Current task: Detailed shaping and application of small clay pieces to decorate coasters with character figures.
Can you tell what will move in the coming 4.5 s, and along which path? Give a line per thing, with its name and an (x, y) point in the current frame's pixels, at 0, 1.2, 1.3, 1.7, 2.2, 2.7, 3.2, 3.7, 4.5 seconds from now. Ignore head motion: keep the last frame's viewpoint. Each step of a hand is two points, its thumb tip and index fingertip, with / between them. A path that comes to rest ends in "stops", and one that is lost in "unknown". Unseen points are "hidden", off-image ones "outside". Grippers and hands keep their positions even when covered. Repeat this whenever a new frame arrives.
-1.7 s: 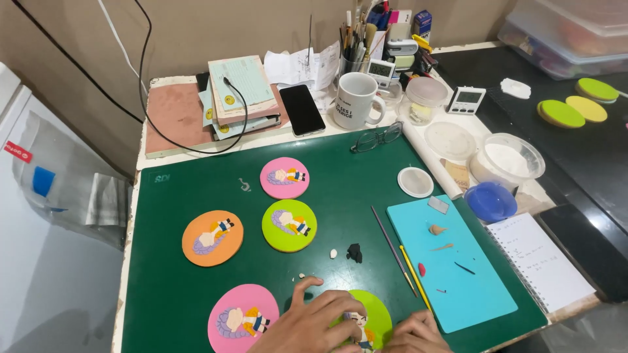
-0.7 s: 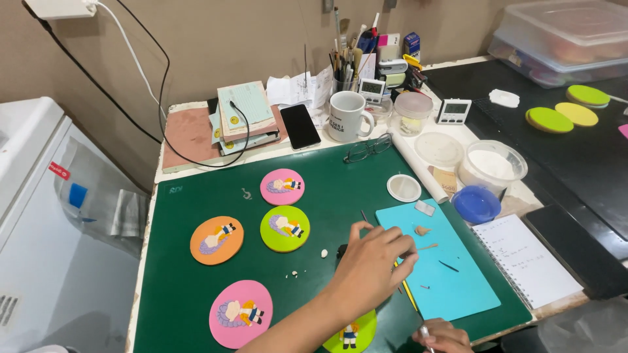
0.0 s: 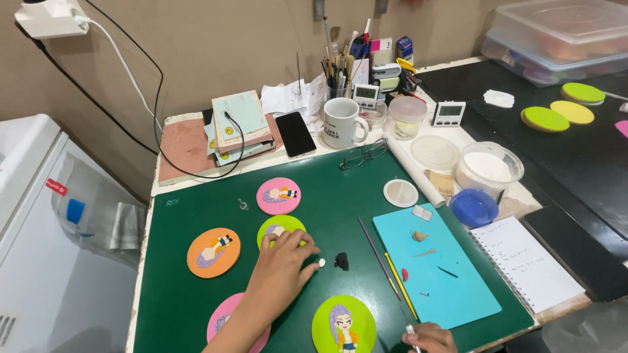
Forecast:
silver craft knife: (413, 338) (373, 298) (374, 298) (370, 296) (364, 292) (377, 300) (372, 302) stops
small white clay piece: (322, 263) (336, 295) (336, 297) (336, 300) (333, 293) (338, 301) (335, 297) (329, 298) (328, 300)
left hand: (317, 266)/(318, 254) (334, 294)/(334, 297) (334, 295)/(334, 298) (335, 296)/(336, 304) (333, 293)/(331, 297) (338, 302)/(339, 303) (333, 295)/(331, 301) (333, 299)/(330, 299) (333, 301)/(329, 303)
right hand: (407, 348)/(407, 332) (338, 298)/(333, 294) (338, 299)/(334, 295) (334, 303)/(331, 293) (336, 290)/(323, 289) (339, 304)/(335, 300) (337, 299)/(335, 297) (335, 299)/(334, 300) (339, 298)/(340, 301)

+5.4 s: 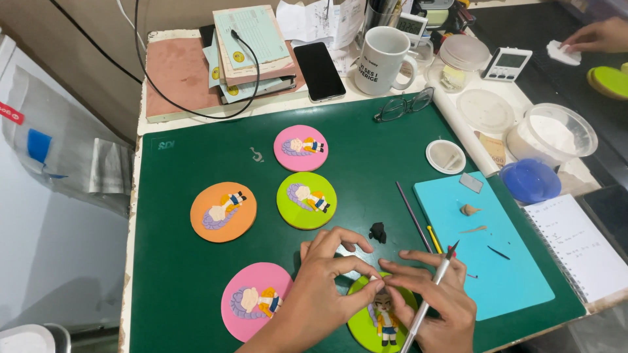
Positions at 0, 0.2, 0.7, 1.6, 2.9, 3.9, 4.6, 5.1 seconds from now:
silver craft knife: (429, 297) (428, 296) (428, 297) (434, 298) (427, 314) (425, 310) stops
small white clay piece: (374, 278) (374, 280) (375, 279) (371, 273) (365, 266) stops
left hand: (384, 282)/(379, 287) (384, 284)/(379, 287) (384, 283)/(379, 288) (379, 277)/(376, 281) (368, 269)/(363, 270) stops
right hand: (387, 284)/(385, 281) (388, 284)/(386, 285) (388, 283)/(387, 281) (387, 285)/(389, 281) (385, 317)/(381, 308) (381, 315)/(385, 308) (384, 311)/(378, 303) (387, 314)/(380, 308)

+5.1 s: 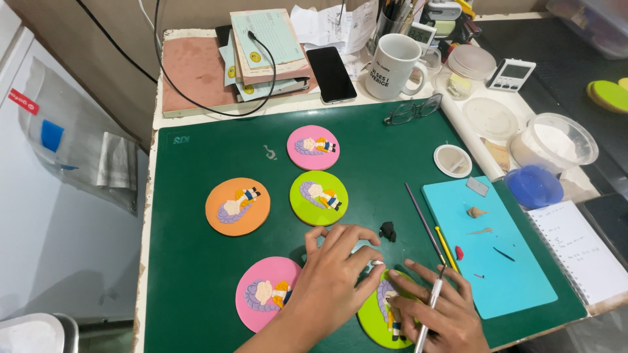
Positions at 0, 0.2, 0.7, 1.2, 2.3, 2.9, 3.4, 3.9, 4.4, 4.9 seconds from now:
silver craft knife: (431, 309) (440, 308) (436, 310) (436, 309) (462, 316) (466, 315) (467, 315) (469, 318) (474, 323) (465, 314)
small white clay piece: (378, 263) (379, 262) (375, 258) (377, 257) (410, 298) (405, 291) (399, 286) (406, 299) (402, 293) (397, 288)
left hand: (379, 264)/(374, 265) (379, 265)/(374, 263) (375, 261)/(376, 256) (376, 261)/(374, 258) (411, 297)/(408, 301) (401, 290)/(402, 291) (401, 290)/(404, 286) (416, 301)/(414, 301) (415, 308)/(410, 310) (412, 302)/(407, 307)
right hand: (397, 309)/(390, 304) (403, 306)/(394, 304) (398, 307)/(389, 301) (399, 308)/(395, 307) (415, 302)/(412, 297) (426, 295)/(420, 301) (426, 300)/(419, 300) (430, 315)/(414, 292) (426, 323)/(418, 303) (420, 307)/(415, 301)

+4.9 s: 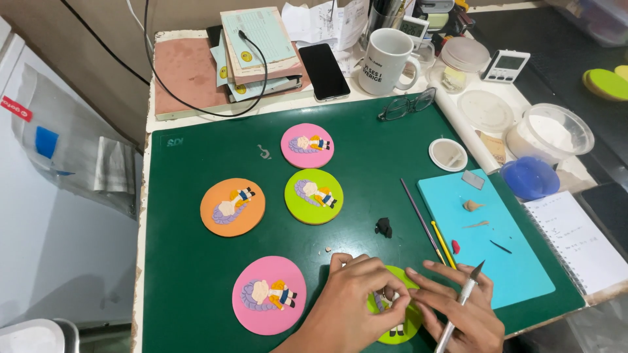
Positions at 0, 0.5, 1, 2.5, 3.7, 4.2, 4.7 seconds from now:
silver craft knife: (458, 308) (448, 308) (447, 310) (439, 303) (435, 304) (432, 303) (445, 302)
small white clay piece: (390, 283) (385, 278) (374, 266) (374, 267) (374, 264) (375, 255) (367, 256)
left hand: (405, 297)/(400, 302) (391, 281)/(388, 283) (380, 269)/(379, 270) (380, 267)/(377, 271) (381, 265)/(380, 265) (366, 258)/(372, 251) (362, 253)/(360, 253)
right hand: (414, 302)/(408, 296) (407, 293)/(407, 297) (408, 297)/(407, 301) (408, 297)/(400, 302) (409, 300)/(396, 302) (408, 301)/(396, 300) (410, 296)/(406, 291)

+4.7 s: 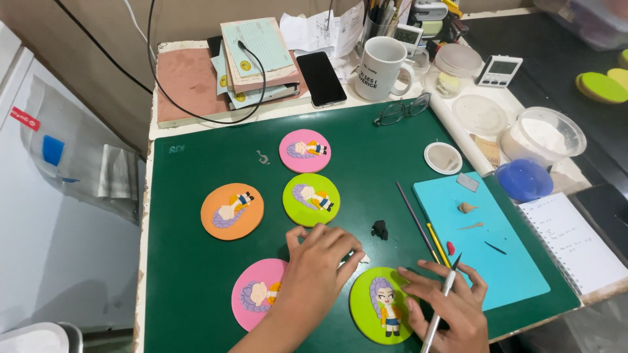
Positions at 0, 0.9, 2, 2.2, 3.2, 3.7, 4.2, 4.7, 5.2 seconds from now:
silver craft knife: (441, 303) (404, 233) (404, 235) (418, 236) (413, 250) (414, 257) stops
small white clay piece: (364, 259) (362, 243) (360, 246) (359, 246) hidden hidden hidden hidden (363, 241)
tiny black clay bit: hidden hidden hidden (377, 230) (369, 249) stops
left hand: (359, 255)/(357, 255) (333, 257)/(356, 238) (351, 253)/(359, 242) (357, 252)/(363, 242) (372, 257)/(365, 255) stops
right hand: (406, 298)/(403, 293) (386, 238)/(382, 227) (381, 232)/(380, 228) (383, 233)/(378, 226) (374, 258)/(372, 247) (372, 264)/(372, 250) (373, 262)/(371, 253) (375, 254)/(377, 246) (374, 258)/(373, 248)

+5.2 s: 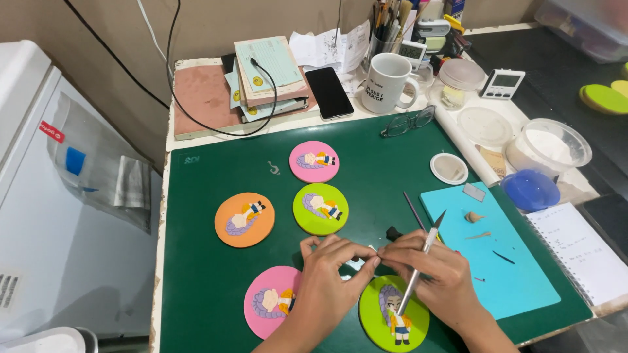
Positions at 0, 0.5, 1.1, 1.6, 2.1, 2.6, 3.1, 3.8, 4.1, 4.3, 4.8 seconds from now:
left hand: (378, 261)/(375, 262) (382, 260)/(376, 260) (375, 259)/(374, 263) (375, 261)/(374, 264) (376, 261)/(372, 264) (377, 260)/(371, 265) (376, 261)/(371, 265) (377, 262)/(373, 265) (375, 260)/(371, 264) (373, 256)/(370, 258) (368, 244)/(371, 251)
right hand: (383, 264)/(382, 255) (386, 260)/(381, 255) (379, 264)/(379, 255) (382, 263)/(384, 260) (387, 261)/(387, 262) (386, 259)/(386, 259) (383, 261)/(384, 259) (383, 261)/(384, 259) (385, 259)/(387, 256) (387, 257)/(386, 253) (394, 250)/(386, 248)

